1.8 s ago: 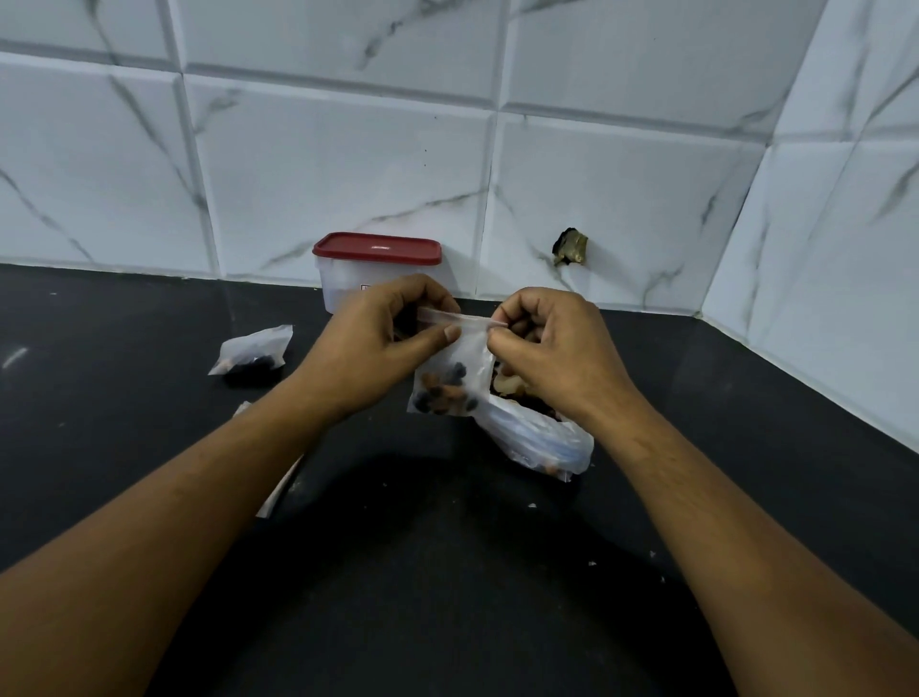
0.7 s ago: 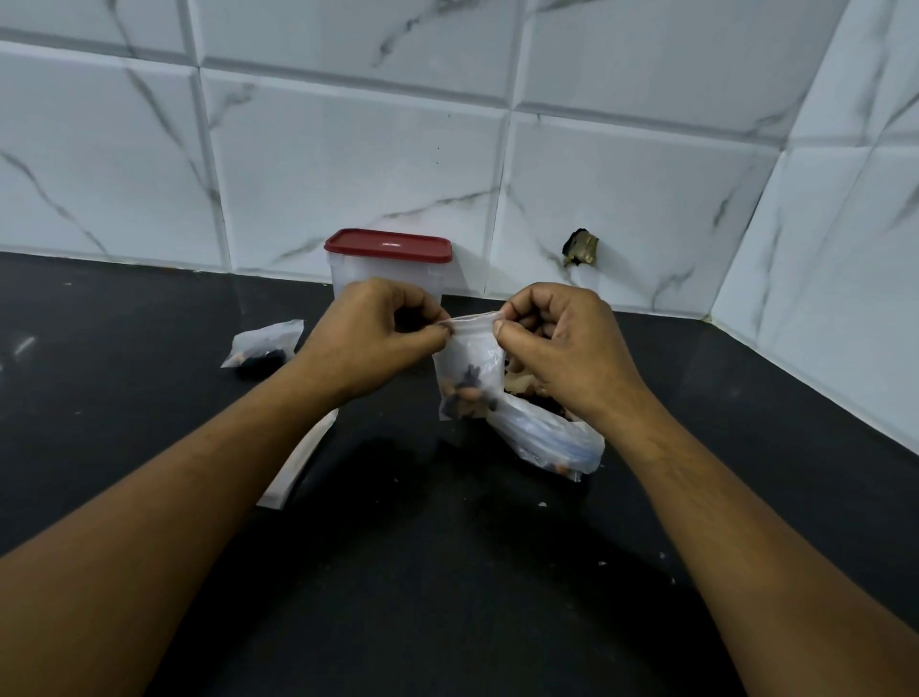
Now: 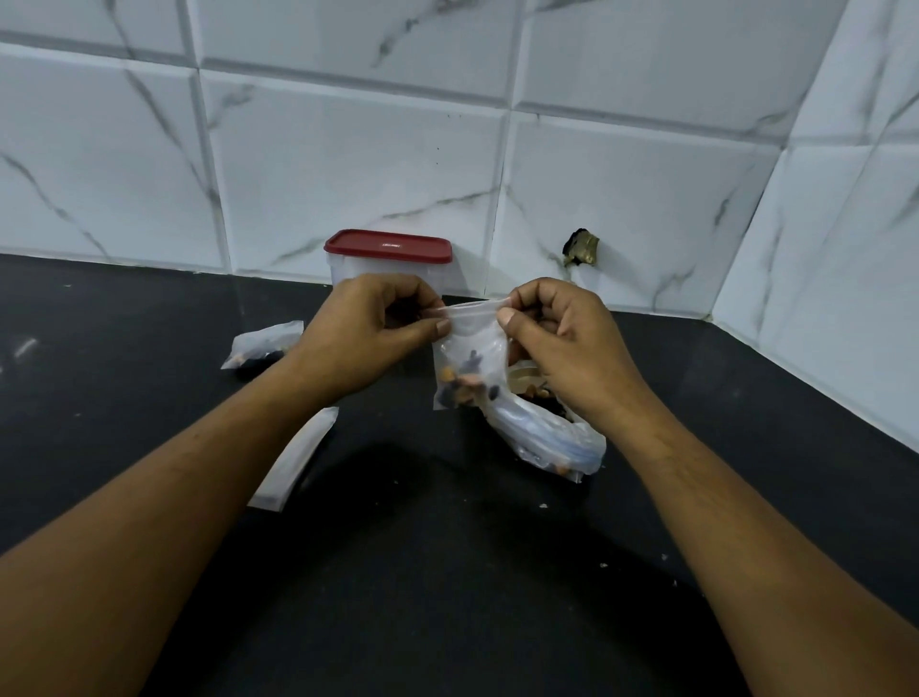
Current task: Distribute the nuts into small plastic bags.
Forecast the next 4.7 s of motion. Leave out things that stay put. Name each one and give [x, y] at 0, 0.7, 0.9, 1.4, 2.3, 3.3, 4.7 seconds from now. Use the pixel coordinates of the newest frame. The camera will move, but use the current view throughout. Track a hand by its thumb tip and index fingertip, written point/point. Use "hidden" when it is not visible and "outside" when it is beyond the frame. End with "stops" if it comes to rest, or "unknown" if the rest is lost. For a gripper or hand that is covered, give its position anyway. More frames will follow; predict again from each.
small clear zip bag: [471, 356] [343, 320] [293, 326] [324, 320] [290, 334] stops
small clear zip bag: hidden [267, 451] [267, 451] [267, 451] [267, 451] [272, 449] [413, 349]
left hand: [445, 325]/[443, 319] [328, 285]/[326, 287] [288, 299]/[273, 286] [308, 292]/[286, 280] [272, 273]/[301, 259] [222, 246]/[223, 225] [405, 315]/[402, 317]
right hand: [507, 315]/[503, 318] [405, 384]/[402, 366] [382, 405]/[380, 391] [385, 411]/[383, 398] [337, 446]/[316, 405] [325, 432]/[341, 430] [438, 326]/[438, 324]

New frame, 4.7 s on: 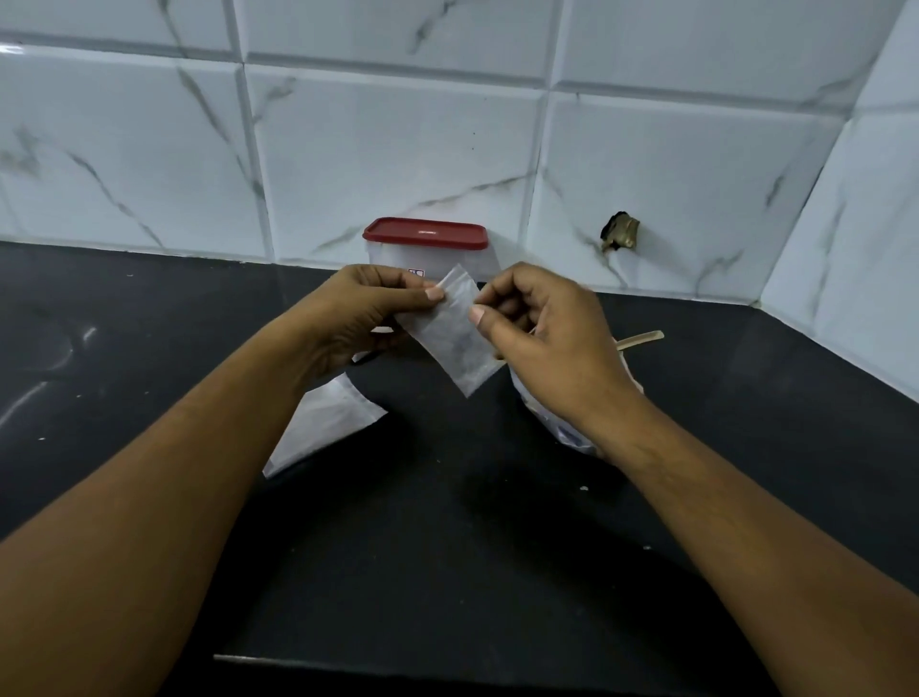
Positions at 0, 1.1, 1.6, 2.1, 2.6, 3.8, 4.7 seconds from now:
small clear zip bag: [454, 332] [473, 312] [476, 318] [487, 321] [490, 324] [489, 313] [470, 342]
left hand: [446, 299]/[442, 302] [484, 290]/[475, 289] [488, 296]/[490, 303] [497, 298]/[489, 306] [491, 302]/[490, 307] [467, 304]/[473, 293] [465, 305]/[473, 282]
right hand: [478, 310]/[479, 307] [480, 313]/[490, 296] [492, 321]/[482, 316] [495, 319]/[493, 320] [500, 315]/[496, 320] [537, 300]/[527, 307] [486, 362]/[490, 361]

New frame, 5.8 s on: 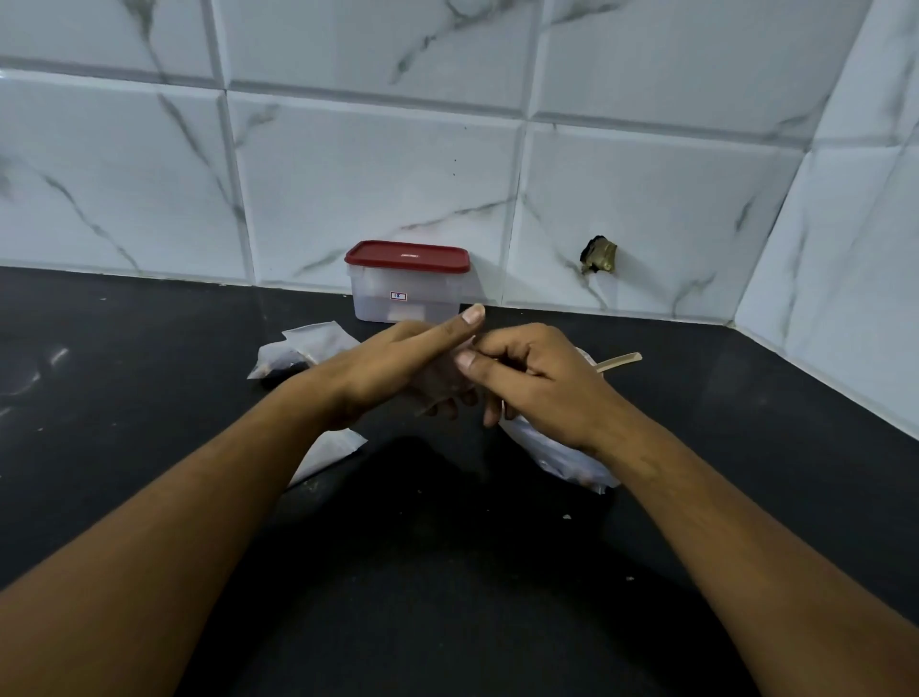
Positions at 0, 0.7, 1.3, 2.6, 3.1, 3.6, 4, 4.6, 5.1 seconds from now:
small clear zip bag: [438, 381] [432, 396] [449, 365] [478, 393] [480, 393] [472, 380] [472, 381] [470, 380] [462, 372]
small wooden spoon: [606, 365] [606, 365] [606, 365] [575, 368] [569, 374] [582, 359] [571, 339] [523, 336] [500, 341]
left hand: [480, 309]/[477, 382] [484, 320]/[490, 398] [474, 310]/[476, 354] [505, 348]/[512, 380] [508, 350]/[510, 380] [516, 391]/[506, 367] [523, 397]/[500, 363] [519, 397]/[499, 360] [501, 387]/[491, 355]
right hand: [465, 355]/[456, 378] [453, 353]/[450, 400] [544, 267]/[519, 321] [607, 321]/[590, 338] [595, 339]/[579, 357] [617, 340]/[602, 348] [602, 327]/[590, 328] [501, 344]/[500, 348] [513, 337]/[499, 332]

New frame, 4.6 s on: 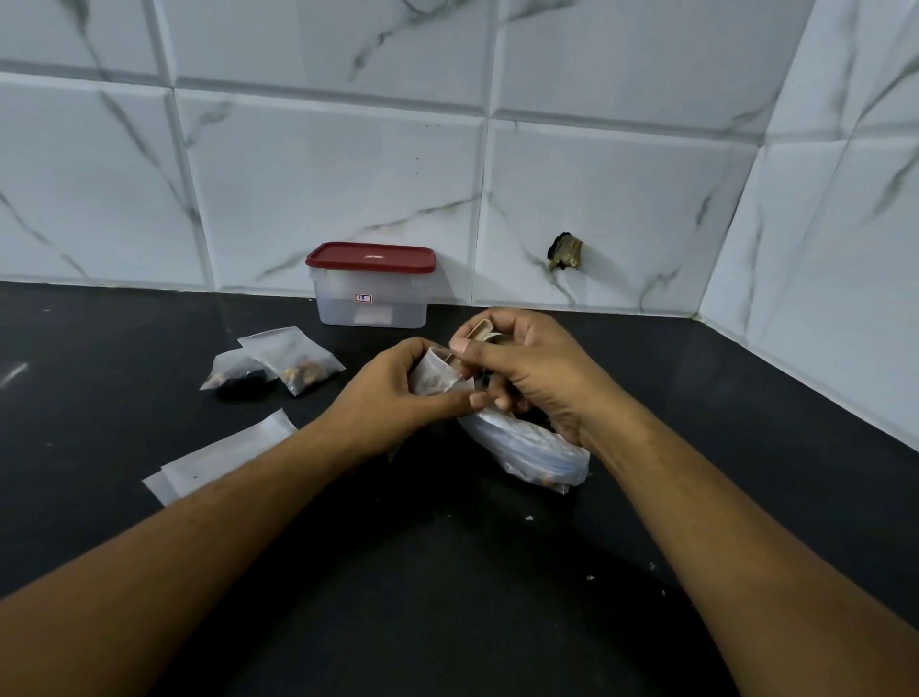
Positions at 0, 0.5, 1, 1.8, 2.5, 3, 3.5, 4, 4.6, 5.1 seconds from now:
small wooden spoon: [477, 336] [453, 343] [449, 351] [537, 321] [525, 345] [530, 366] [524, 373] [531, 369] [529, 366] [541, 362]
left hand: [480, 398]/[461, 361] [462, 389]/[453, 356] [458, 391]/[454, 356] [461, 373]/[459, 354] [465, 391]/[458, 362] [465, 388]/[462, 368] [462, 391]/[466, 368] [464, 386]/[467, 361] stops
right hand: [460, 344]/[461, 348] [472, 337]/[458, 333] [465, 338]/[454, 334] [573, 281]/[559, 302] [495, 346]/[490, 350] [546, 325]/[536, 345] [549, 348]/[537, 361] [558, 348]/[546, 356] [558, 345]/[547, 355] [573, 333]/[559, 345]

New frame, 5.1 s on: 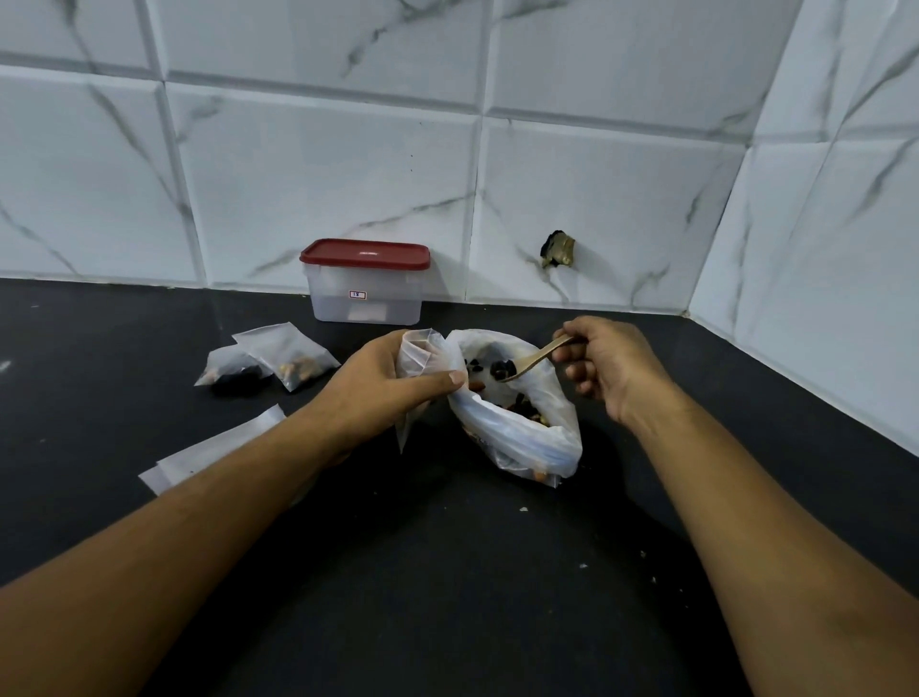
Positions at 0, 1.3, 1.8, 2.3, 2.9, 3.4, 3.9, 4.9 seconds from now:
small wooden spoon: [534, 358] [514, 367] [531, 332] [478, 340] [470, 321] [528, 324] [505, 361] [503, 372]
left hand: [463, 375]/[454, 346] [453, 374]/[452, 355] [470, 369]/[444, 351] [476, 375]/[445, 360] [470, 373]/[451, 345] [463, 371]/[446, 356] [457, 377]/[446, 354] [443, 387]/[439, 360]
right hand: [566, 329]/[552, 341] [542, 342]/[532, 355] [564, 313]/[553, 322] [507, 307]/[499, 321] [496, 301]/[487, 305] [555, 291]/[542, 307] [527, 331]/[521, 345] [523, 339]/[517, 348]

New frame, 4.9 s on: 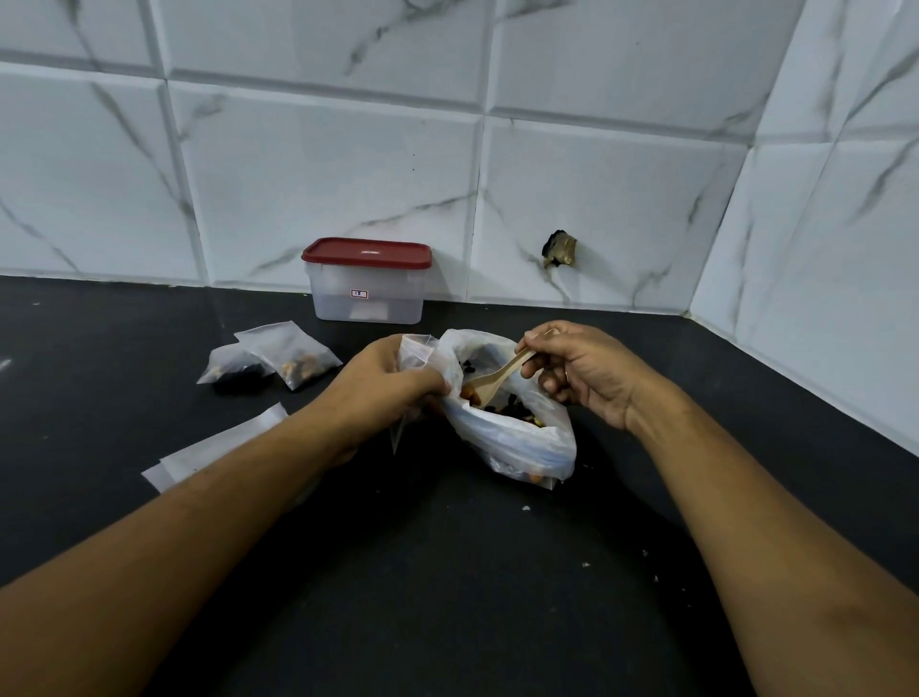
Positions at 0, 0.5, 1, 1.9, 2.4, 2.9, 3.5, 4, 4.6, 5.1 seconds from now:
small clear zip bag: [412, 365] [414, 367] [415, 366] [418, 367] [423, 370] [421, 369] [416, 365] [414, 362] [408, 344] [401, 327]
small wooden spoon: [505, 371] [512, 376] [515, 377] [524, 352] [491, 329] [469, 338] [466, 323] [520, 341] [512, 377] [512, 377]
left hand: [445, 386]/[441, 359] [440, 386]/[440, 362] [446, 382]/[445, 357] [478, 368]/[453, 358] [482, 376]/[453, 352] [477, 377]/[446, 346] [471, 368]/[445, 343] [469, 362]/[444, 346] [459, 333]/[433, 328] [448, 276]/[443, 306]
right hand: [525, 339]/[520, 348] [525, 344]/[521, 354] [528, 350]/[518, 364] [553, 326]/[545, 337] [527, 300]/[515, 312] [482, 330]/[470, 328] [501, 307]/[484, 306] [555, 316]/[545, 321] [536, 296]/[550, 284] [396, 376]/[416, 340]

